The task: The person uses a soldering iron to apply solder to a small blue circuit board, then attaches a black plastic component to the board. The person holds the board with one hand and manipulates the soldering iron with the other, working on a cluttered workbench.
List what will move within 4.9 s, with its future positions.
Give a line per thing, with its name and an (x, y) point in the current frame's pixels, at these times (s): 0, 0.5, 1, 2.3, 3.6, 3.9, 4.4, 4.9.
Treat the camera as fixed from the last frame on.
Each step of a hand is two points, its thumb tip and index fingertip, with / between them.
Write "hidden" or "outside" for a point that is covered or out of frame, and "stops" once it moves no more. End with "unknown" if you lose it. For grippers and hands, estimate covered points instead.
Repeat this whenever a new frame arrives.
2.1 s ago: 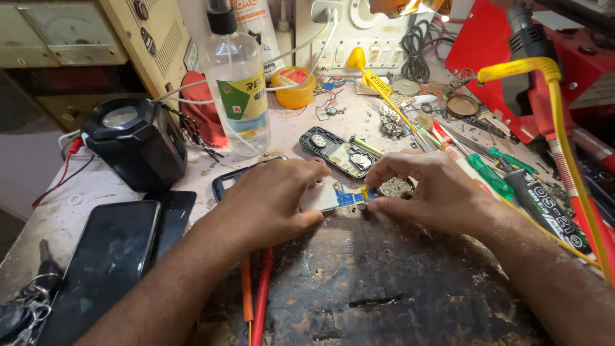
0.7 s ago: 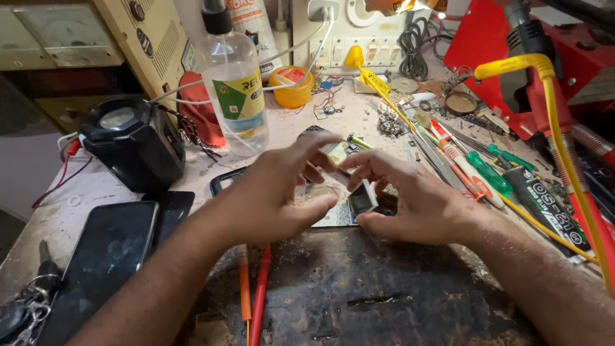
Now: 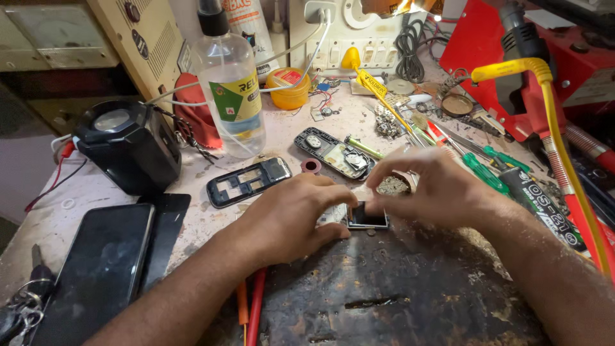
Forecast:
blue circuit board with small screen: (338, 215) (335, 217) (328, 216) (320, 215) (318, 204) (323, 205) (312, 209) (312, 209)
black plastic speaker holder: (355, 161) (353, 157) (356, 147) (363, 216) stops
small oval phone speaker: (313, 141) (313, 141) (313, 141) (308, 144) hidden (346, 165) (310, 152) (306, 144)
left hand: (345, 237)/(351, 205) (353, 245)/(351, 205) (339, 233)/(336, 213) (317, 201)/(316, 194) (315, 197)/(318, 183) (321, 187)/(324, 174) (326, 162)/(319, 128) (322, 154)/(311, 130)
right hand: (371, 205)/(366, 184) (352, 162)/(356, 147) (355, 167)/(352, 142) (312, 146)/(309, 134) (366, 190)/(354, 194) (346, 171)/(333, 159) (327, 146)/(327, 124) (332, 132)/(334, 106)

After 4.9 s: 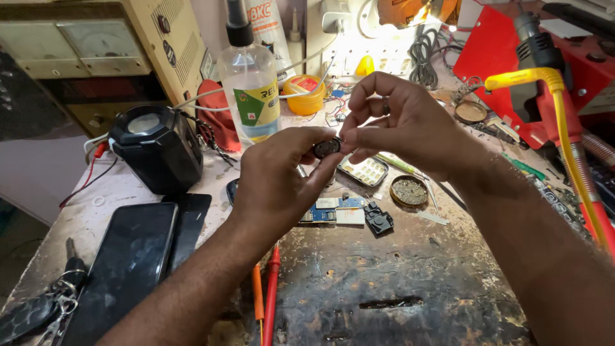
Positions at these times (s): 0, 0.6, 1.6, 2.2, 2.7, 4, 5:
small oval phone speaker: (327, 148) (322, 150) (359, 236) (340, 240) (342, 236) (335, 241) (332, 239)
yellow soldering iron: (508, 79) (508, 79) (512, 69) (537, 113) (516, 132) (492, 141) (503, 141)
left hand: (341, 158)/(330, 135) (336, 158)/(324, 140) (371, 252)/(365, 232) (342, 257)/(337, 235) (348, 253)/(355, 221) (337, 258)/(335, 236) (336, 258)/(338, 232)
right hand: (350, 137)/(352, 113) (336, 134)/(345, 119) (478, 74)/(494, 74) (497, 123)/(498, 127) (477, 141)/(480, 149) (457, 152)/(463, 154) (465, 150)/(468, 153)

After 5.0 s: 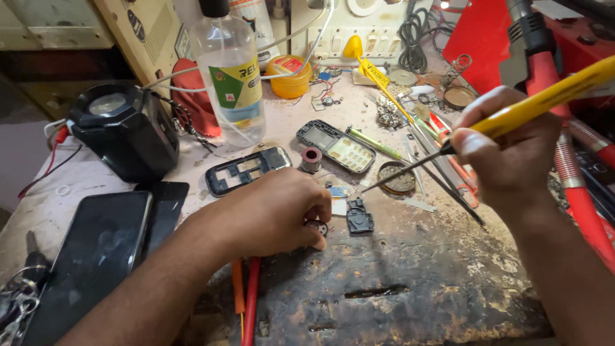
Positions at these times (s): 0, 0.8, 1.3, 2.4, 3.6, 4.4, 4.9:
small oval phone speaker: (317, 228) (319, 227) (319, 227) (316, 227) (350, 166) (354, 166) (359, 176)
yellow soldering iron: (500, 122) (472, 143) (472, 143) (470, 144) (485, 149) (475, 146) (450, 155)
left hand: (321, 248)/(323, 221) (321, 244)/(323, 224) (321, 245)/(321, 226) (321, 246)/(321, 228) (360, 184)/(357, 156) (364, 184)/(362, 155) (365, 192)/(363, 168)
right hand: (458, 133)/(462, 136) (430, 162)/(432, 160) (430, 158)/(434, 161) (430, 157)/(433, 158) (428, 140)/(438, 114) (402, 167)/(437, 119) (391, 175)/(412, 132)

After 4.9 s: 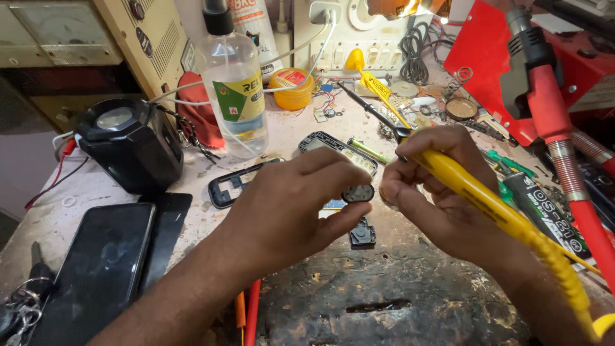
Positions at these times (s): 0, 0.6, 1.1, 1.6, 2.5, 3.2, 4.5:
blue circuit board with small screen: hidden hidden (325, 209) (315, 211) (313, 211) (320, 206) (321, 201)
yellow soldering iron: (449, 173) (445, 169) (510, 122) (528, 131) (539, 129) (493, 259) (469, 249)
left hand: (364, 209)/(363, 185) (358, 203)/(359, 180) (310, 216)/(311, 198) (283, 188)/(290, 189) (314, 237)/(311, 191) (319, 238)/(303, 197) (320, 236)/(302, 199)
right hand: (391, 191)/(411, 150) (386, 188)/(404, 145) (464, 127)/(458, 121) (497, 123)/(485, 127) (504, 115)/(516, 124) (444, 233)/(466, 214) (424, 228)/(439, 216)

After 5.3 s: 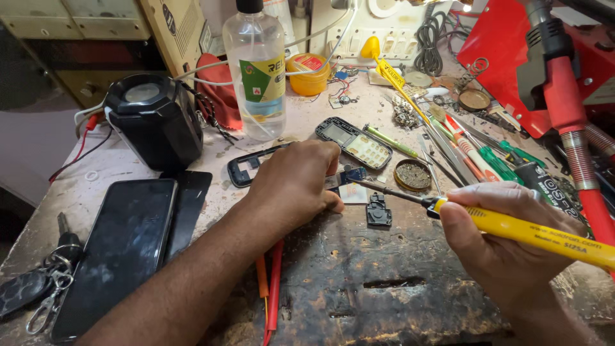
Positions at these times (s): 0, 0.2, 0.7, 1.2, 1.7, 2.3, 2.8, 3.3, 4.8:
blue circuit board with small screen: (343, 178) (344, 178) (343, 178) (345, 178) (346, 187) (330, 193) (342, 191) (346, 186) (364, 207)
black plastic speaker holder: (379, 212) (379, 212) (379, 212) (379, 212) (379, 212) (378, 203) (379, 215) (382, 207) (380, 239)
yellow soldering iron: (490, 222) (493, 223) (495, 226) (500, 225) (538, 208) (390, 181) (403, 178) (386, 181) (445, 144)
left hand: (340, 213)/(326, 176) (340, 213)/(326, 177) (340, 212)/(326, 176) (342, 212)/(326, 177) (342, 212)/(331, 182) (330, 129)/(310, 138) (331, 215)/(330, 179) (346, 161)/(337, 156) (374, 188)/(370, 160)
right hand: (450, 203)/(464, 194) (452, 203)/(467, 198) (450, 205)/(465, 192) (458, 205)/(470, 198) (505, 192)/(513, 193) (365, 216)/(376, 168) (363, 212)/(380, 158) (355, 211)/(363, 160) (391, 170)/(420, 122)

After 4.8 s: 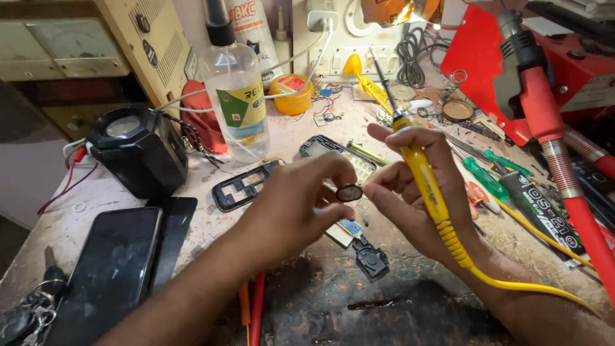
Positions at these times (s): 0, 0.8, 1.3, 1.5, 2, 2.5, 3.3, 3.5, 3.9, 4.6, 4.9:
blue circuit board with small screen: (344, 230) (344, 230) (344, 230) (344, 230) (344, 230) (322, 205) stops
small oval phone speaker: (349, 193) (333, 188) (322, 215) (322, 230) stops
yellow soldering iron: (418, 165) (485, 145) (539, 123) (525, 125) (498, 109) (468, 130) (455, 142) (451, 142) stops
left hand: (352, 212)/(347, 184) (342, 207)/(336, 187) (336, 227)/(327, 207) (334, 241)/(326, 220) (334, 240)/(323, 233) stops
right hand: (369, 192)/(393, 144) (451, 137)/(469, 106) (512, 120)/(485, 132) (500, 121)/(480, 132) (466, 101)/(462, 123) (445, 132)/(440, 139) (431, 144)/(430, 151) (422, 144)/(425, 149) (422, 145)/(423, 154) (425, 135)/(424, 147) (423, 140)/(420, 149)

